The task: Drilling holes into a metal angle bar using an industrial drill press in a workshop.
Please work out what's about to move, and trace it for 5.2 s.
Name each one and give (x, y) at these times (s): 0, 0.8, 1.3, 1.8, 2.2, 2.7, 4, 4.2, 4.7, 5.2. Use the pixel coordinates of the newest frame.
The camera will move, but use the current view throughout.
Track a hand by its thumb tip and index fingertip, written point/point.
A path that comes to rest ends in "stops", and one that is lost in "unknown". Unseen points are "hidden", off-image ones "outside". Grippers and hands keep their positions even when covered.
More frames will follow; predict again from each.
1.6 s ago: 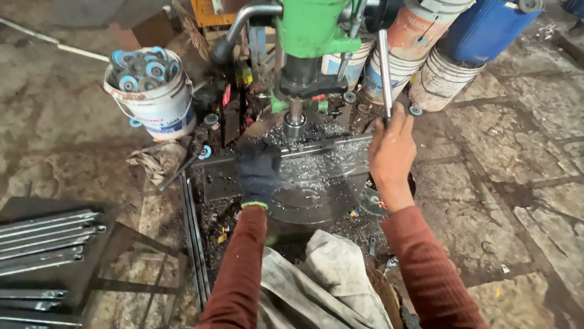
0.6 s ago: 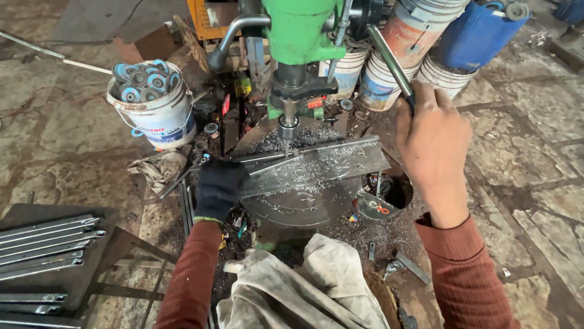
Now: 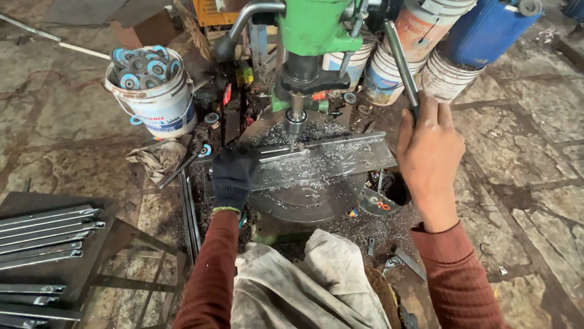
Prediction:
drill press feed lever: (402, 66) (413, 63) (409, 64) (402, 73) (411, 65) stops
short steel bar: (263, 160) (269, 161) (289, 154) (291, 152) (289, 158) (243, 192) (252, 179) (255, 176) (257, 164) (259, 169)
left hand: (252, 158)/(252, 151) (257, 168)/(253, 158) (279, 160)/(277, 154) (282, 159)/(280, 153) (281, 166)/(274, 159) (227, 209)/(215, 191) (211, 180)/(203, 163) (231, 177)/(230, 169) (252, 168)/(253, 160) (255, 177)/(251, 153)
right hand: (407, 112)/(420, 94) (424, 104)/(436, 87) (417, 108)/(430, 89) (400, 118)/(415, 101) (422, 105)/(435, 88) (422, 104)/(437, 89) (423, 104)/(436, 92) (421, 105)/(436, 94) (422, 107)/(437, 89) (420, 109)/(437, 92)

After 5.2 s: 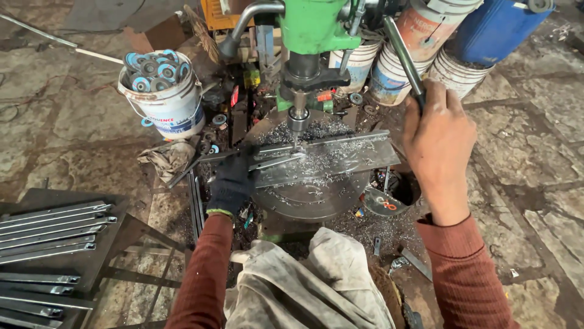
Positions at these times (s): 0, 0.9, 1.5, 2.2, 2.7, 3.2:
drill press feed lever: (404, 58) (400, 61) (382, 78) (412, 52) (413, 50) (411, 55)
short steel bar: (261, 164) (269, 155) (270, 160) (271, 169) (268, 164) (265, 158)
left hand: (257, 172)/(253, 148) (273, 159)/(273, 153) (274, 163)/(273, 153) (268, 171)/(271, 171) (277, 164)/(274, 157) (278, 161)/(277, 156)
right hand: (411, 99)/(427, 82) (406, 106)/(419, 91) (376, 116)/(393, 97) (428, 85)/(439, 72) (430, 85)/(442, 69) (425, 93)/(435, 78)

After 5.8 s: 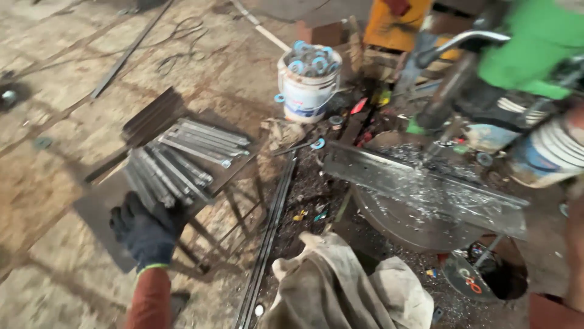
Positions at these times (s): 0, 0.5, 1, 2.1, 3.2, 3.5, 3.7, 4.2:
drill press feed lever: hidden (580, 140) outside outside outside stops
short steel bar: hidden hidden (165, 162) (373, 174) (376, 176) (375, 182) (382, 180) (387, 183)

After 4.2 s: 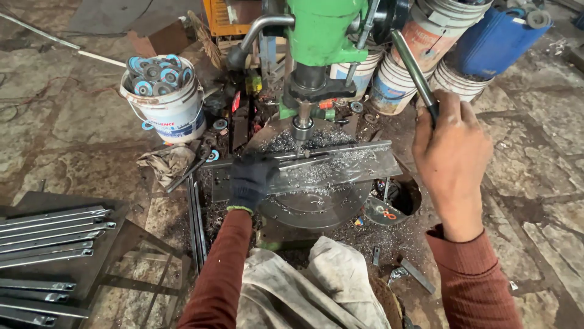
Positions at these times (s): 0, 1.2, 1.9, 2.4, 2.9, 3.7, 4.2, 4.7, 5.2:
drill press feed lever: (414, 70) (414, 69) (411, 74) (413, 73) (413, 68) (396, 89) (423, 67) (418, 71) (412, 71)
short steel bar: (283, 166) (261, 172) (271, 165) (268, 165) (267, 165) (269, 164) (284, 165) (293, 161) (292, 161)
left hand: (277, 171)/(273, 165) (248, 178)/(252, 172) (261, 170)/(258, 161) (258, 168)/(255, 163) (257, 169)/(254, 166) (260, 166)/(257, 163) (274, 167)/(271, 163) (286, 167)/(284, 160) (283, 167)/(282, 159)
right hand: (424, 110)/(437, 104) (423, 109)/(434, 101) (421, 115)/(433, 99) (423, 115)/(436, 99) (428, 109)/(438, 95) (390, 130)/(406, 113) (439, 100)/(448, 92) (429, 111)/(437, 100) (423, 113)/(433, 101)

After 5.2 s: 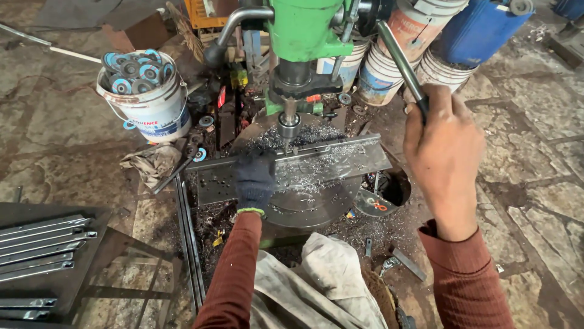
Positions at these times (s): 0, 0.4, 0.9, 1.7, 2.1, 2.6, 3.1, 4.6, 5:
drill press feed lever: (401, 63) (386, 78) (383, 79) (416, 62) (416, 63) (416, 63) (416, 62) (410, 67) (404, 66)
short steel bar: (281, 158) (280, 158) (279, 158) (145, 211) (226, 180) (236, 182) (261, 177) (256, 165) (255, 163)
left hand: (271, 164)/(270, 157) (272, 163)/(271, 159) (270, 165)/(268, 158) (140, 217)/(105, 195) (269, 169)/(271, 161) (235, 179)/(237, 169) (261, 182)/(262, 179) (261, 167)/(258, 159) (259, 165)/(253, 159)
right hand: (414, 107)/(424, 94) (384, 123)/(398, 109) (380, 124)/(397, 110) (427, 105)/(441, 90) (429, 106)/(442, 88) (426, 105)/(438, 90) (424, 105)/(437, 95) (420, 113)/(435, 97) (416, 113)/(429, 98)

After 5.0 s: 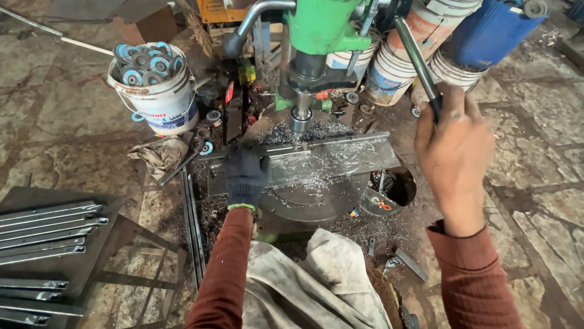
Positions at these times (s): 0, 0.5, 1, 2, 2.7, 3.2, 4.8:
drill press feed lever: (417, 62) (397, 78) (410, 69) (423, 60) (408, 70) (413, 66) (416, 64)
short steel bar: (263, 157) (262, 159) (262, 160) (264, 168) (261, 158) (259, 157) (283, 158)
left hand: (267, 160)/(261, 153) (266, 160)/(263, 155) (267, 162)/(261, 156) (260, 152)/(260, 146) (267, 161)/(266, 155) (252, 164)/(247, 150) (276, 164)/(273, 151)
right hand: (427, 109)/(441, 94) (392, 123)/(409, 103) (418, 115)/(431, 91) (435, 102)/(446, 83) (409, 118)/(425, 97) (421, 114)/(435, 92) (425, 106)/(438, 87)

